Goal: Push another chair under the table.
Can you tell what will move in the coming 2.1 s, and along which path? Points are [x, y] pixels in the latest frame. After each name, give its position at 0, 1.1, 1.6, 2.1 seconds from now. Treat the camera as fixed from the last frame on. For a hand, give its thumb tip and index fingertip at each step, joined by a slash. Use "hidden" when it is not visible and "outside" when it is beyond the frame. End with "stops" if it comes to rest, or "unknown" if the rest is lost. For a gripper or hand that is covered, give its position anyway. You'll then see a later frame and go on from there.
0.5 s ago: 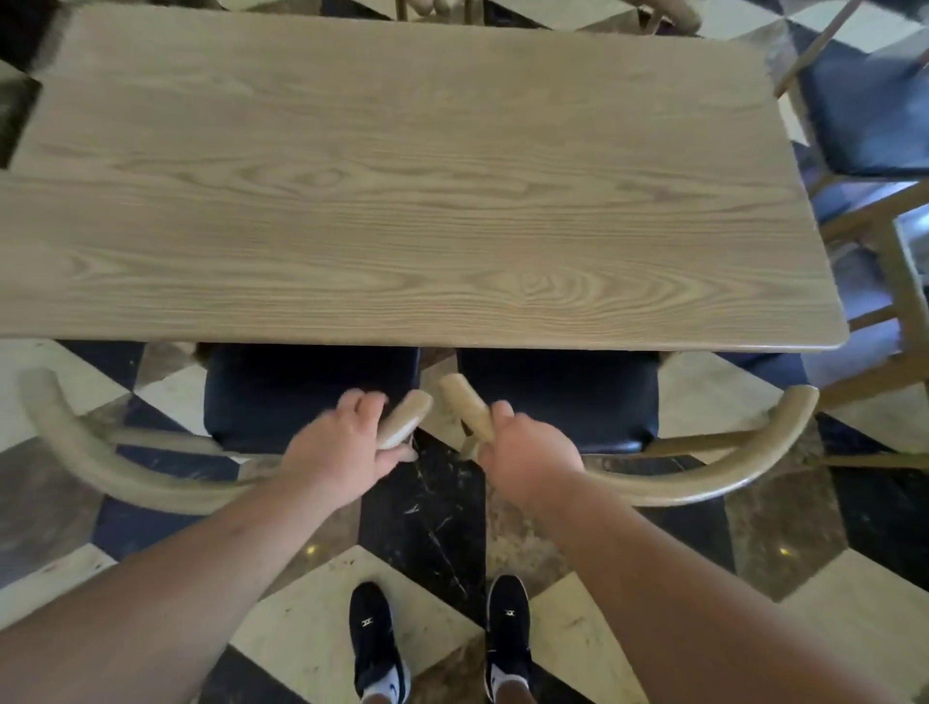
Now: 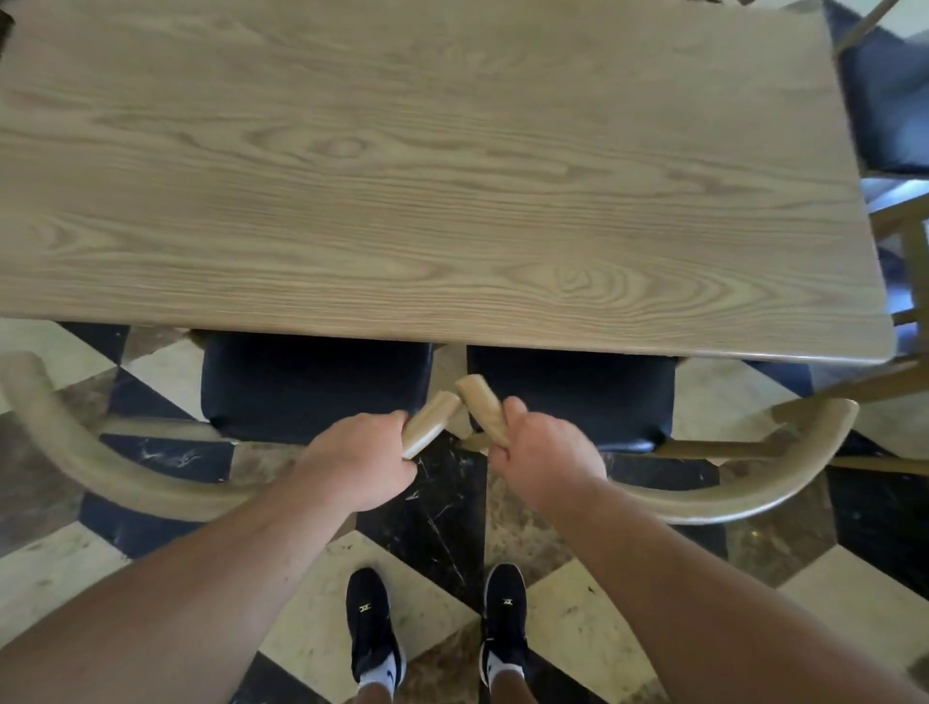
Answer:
wooden chair with black seat: [298, 406] [297, 398] [291, 402] [191, 430]
wooden chair with black seat: [595, 409] [594, 403] [597, 408] [704, 440]
left hand: [410, 460]/[407, 431] [410, 460]/[404, 439] [417, 460]/[404, 431] [480, 409]/[418, 332]
right hand: [500, 443]/[515, 434] [496, 445]/[511, 434] [489, 441]/[511, 433] [475, 397]/[506, 320]

